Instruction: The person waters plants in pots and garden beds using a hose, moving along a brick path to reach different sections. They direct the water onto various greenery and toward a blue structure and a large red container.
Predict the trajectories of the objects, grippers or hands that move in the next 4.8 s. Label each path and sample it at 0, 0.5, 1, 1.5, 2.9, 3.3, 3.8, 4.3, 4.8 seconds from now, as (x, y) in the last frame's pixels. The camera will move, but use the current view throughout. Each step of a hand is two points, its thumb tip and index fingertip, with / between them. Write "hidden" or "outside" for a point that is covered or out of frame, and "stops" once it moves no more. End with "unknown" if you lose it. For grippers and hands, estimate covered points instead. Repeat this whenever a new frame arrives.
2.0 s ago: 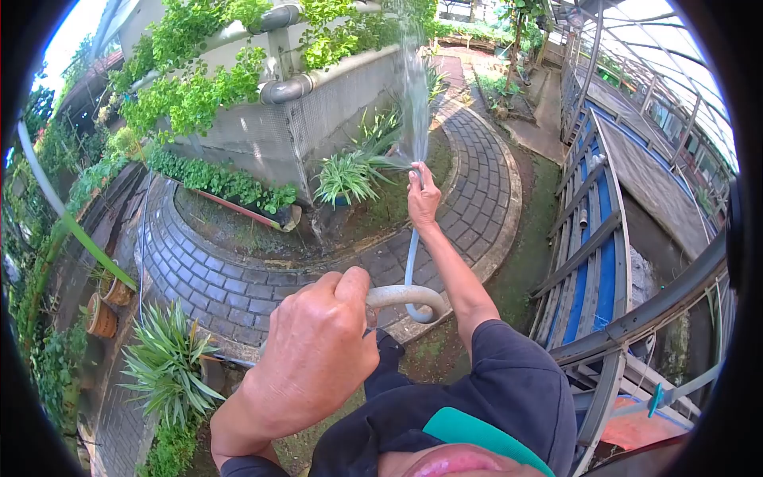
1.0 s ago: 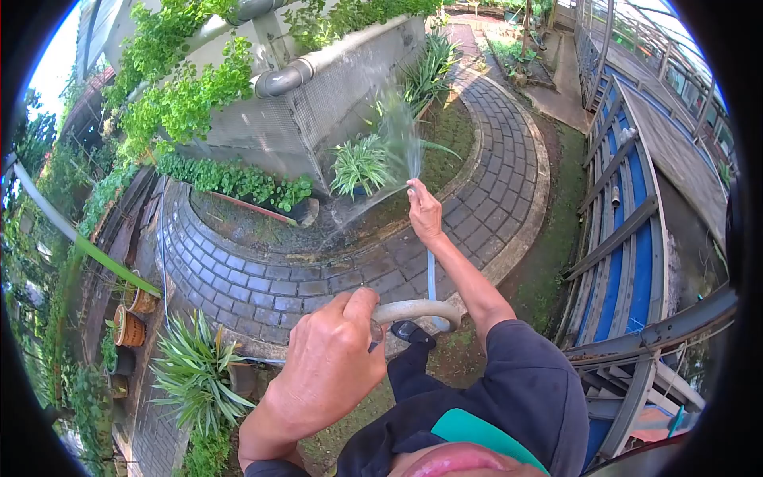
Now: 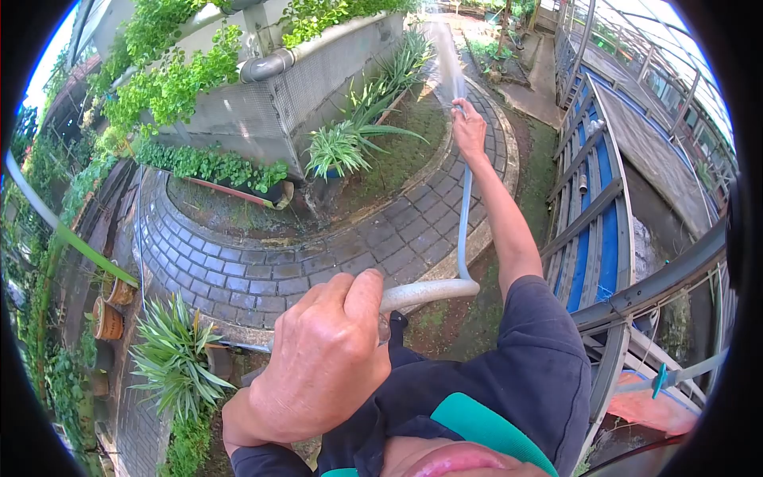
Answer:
grey garden hose: (465, 286) (478, 282) (439, 309) (443, 272) (390, 348) (345, 271) (331, 229) (334, 183) (349, 192)
blue-handled garden tool: (383, 333) (360, 381) (324, 362) (295, 344) (253, 424) (212, 318) (214, 155) (235, 122) (259, 104)
left hand: (373, 319)/(376, 285) (342, 357)/(345, 322) unknown
right hand: (456, 110)/(455, 104) (462, 50)/(459, 42) (374, 112)/(369, 104) (422, 48)/(420, 43) (411, 150)/(410, 144) (411, 110)/(412, 105) (398, 196)/(400, 194) (430, 151)/(435, 148) (448, 179)/(453, 177)

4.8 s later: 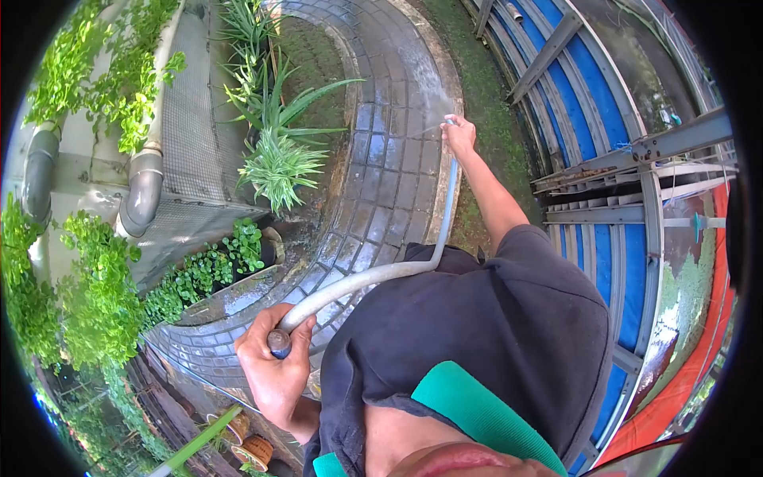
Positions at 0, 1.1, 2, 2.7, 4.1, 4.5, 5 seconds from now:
grey garden hose: (423, 266) (399, 116) (484, 9) (472, 31) outside outside (425, 5)
blue-handled garden tool: (279, 343) (276, 41) outside outside outside outside outside
left hand: (305, 319)/(293, 313) (306, 44)/(301, 44) outside outside outside outside outside
right hand: (444, 125)/(445, 118) (514, 108)/(520, 107) (497, 2)/(499, 0) (536, 108)/(540, 111) outside outside (482, 27)/(484, 26)

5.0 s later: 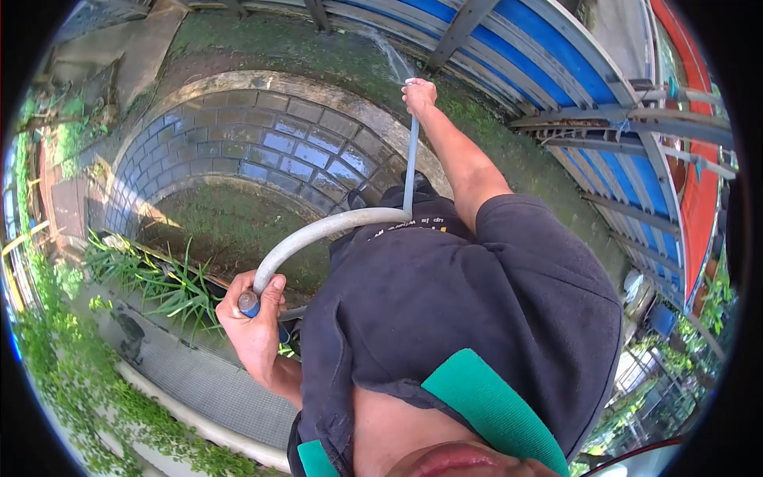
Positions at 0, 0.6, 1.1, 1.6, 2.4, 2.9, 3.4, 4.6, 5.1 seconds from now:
grey garden hose: (399, 215) (458, 211) (459, 201) (429, 210) (338, 229) (312, 242) (315, 245) (455, 238) (491, 234)
blue-handled garden tool: (249, 304) (340, 224) (349, 231) (295, 314) (245, 357) (223, 355) (214, 349) (312, 277) (392, 252)
left hand: (276, 277)/(274, 278) (381, 211)/(372, 210) (388, 217)/(380, 218) (324, 284)/(316, 286) (256, 336)/(252, 337) (234, 336)/(228, 333) (229, 330)/(225, 327) (357, 263)/(346, 257) (432, 245)/(420, 237)
right hand: (405, 88)/(406, 83) (502, 138)/(505, 133) (492, 128)/(493, 123) (406, 80)/(406, 74) (241, 54)/(238, 45) (209, 57)/(209, 47) (223, 51)/(225, 41) (529, 103)/(536, 98) (570, 128)/(577, 129)

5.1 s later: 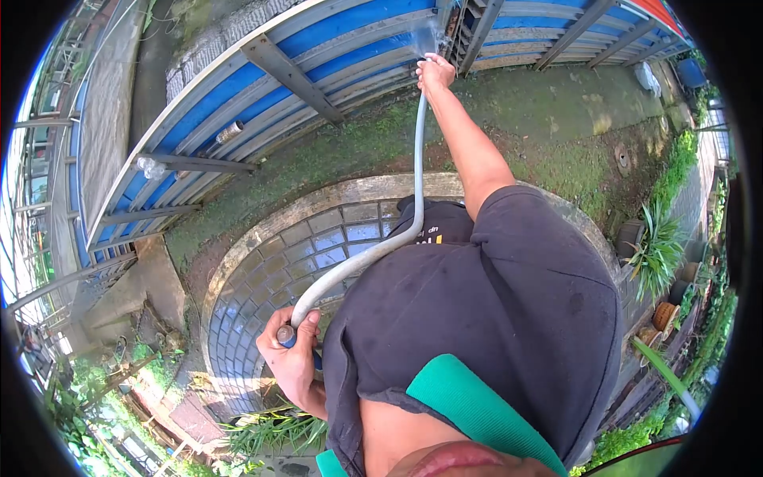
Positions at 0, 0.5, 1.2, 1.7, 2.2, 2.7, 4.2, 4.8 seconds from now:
grey garden hose: (412, 233) (421, 216) (430, 211) (365, 241) (305, 309) (296, 337) (341, 282) (405, 214)
blue-handled garden tool: (287, 336) (291, 325) (296, 340) (302, 393) (307, 429) (305, 446) (270, 427) (268, 386)
left hand: (314, 311)/(307, 311) (319, 299)/(312, 302) (319, 315)/(312, 315) (307, 369)/(301, 370) (304, 413)/(300, 414) (299, 431)/(296, 431) (278, 406)/(278, 408) (289, 360)/(281, 358)
right hand: (418, 62)/(423, 55) (419, 54)/(423, 47) (345, 79)/(339, 71) (234, 167)/(227, 165) (165, 248)/(159, 245) (152, 265)/(148, 260) (246, 118)/(240, 116) (369, 35)/(365, 37)

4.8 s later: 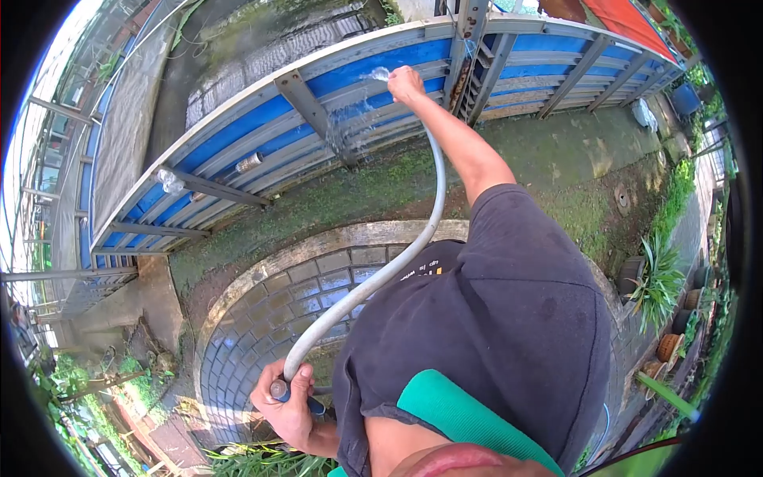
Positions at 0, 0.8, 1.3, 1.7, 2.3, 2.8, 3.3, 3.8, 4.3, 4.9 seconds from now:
grey garden hose: (422, 240) (434, 186) (350, 246) (290, 328) (299, 347) (370, 307) (436, 252) (434, 251) (463, 327) (512, 286)
blue-handled garden tool: (281, 391) (311, 330) (311, 432) outside outside (280, 442) (295, 346) (333, 381) (371, 448) (434, 376)
left hand: (306, 366)/(297, 365) (343, 300)/(329, 301) (319, 399)/(311, 402) (320, 461)/(316, 464) outside (292, 417)/(287, 417) (328, 322)/(315, 323) (359, 347)/(343, 349) (394, 423)/(380, 422) (462, 350)/(450, 349)
right hand: (392, 81)/(389, 82) (373, 61)/(368, 55) (232, 143)/(225, 143) (152, 229)/(149, 230) (176, 258)/(177, 260) (340, 191)/(338, 192) (416, 162)/(415, 159) (315, 207)/(313, 205) (303, 266)/(299, 262) (516, 142)/(516, 138)

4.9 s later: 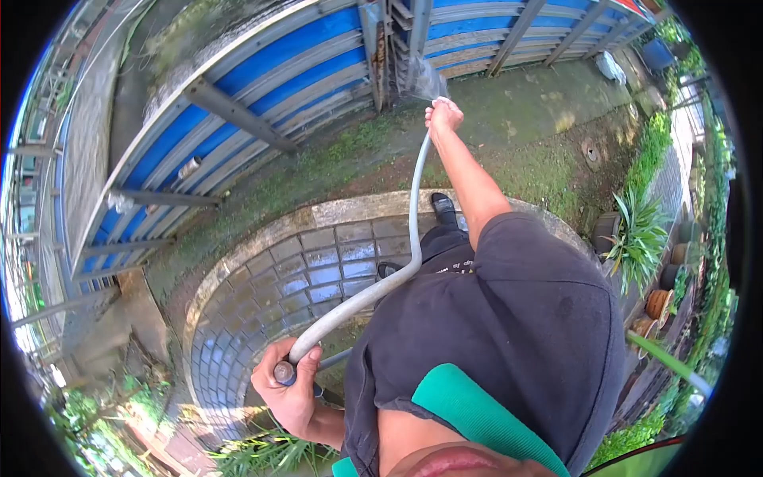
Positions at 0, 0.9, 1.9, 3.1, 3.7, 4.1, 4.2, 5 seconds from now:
grey garden hose: (411, 267) (559, 174) (488, 148) (606, 144) (607, 143) (608, 144) (608, 142) (640, 135)
blue-handled garden tool: (285, 373) (533, 108) (363, 102) (572, 73) (573, 76) (576, 77) (576, 77) (634, 69)
left hand: (316, 348)/(305, 346) (554, 125)/(540, 120) (413, 117)/(397, 109) (588, 96)/(580, 88) (588, 99)/(580, 90) (590, 100)/(582, 91) (591, 100)/(582, 91) (644, 90)/(637, 79)
right hand: (429, 102)/(430, 97) (546, 80)/(546, 76) (499, 17)/(502, 14) (585, 35)/(587, 33) (593, 36)/(594, 34) (593, 35)/(593, 33) (594, 35)/(595, 34) (650, 56)/(651, 56)

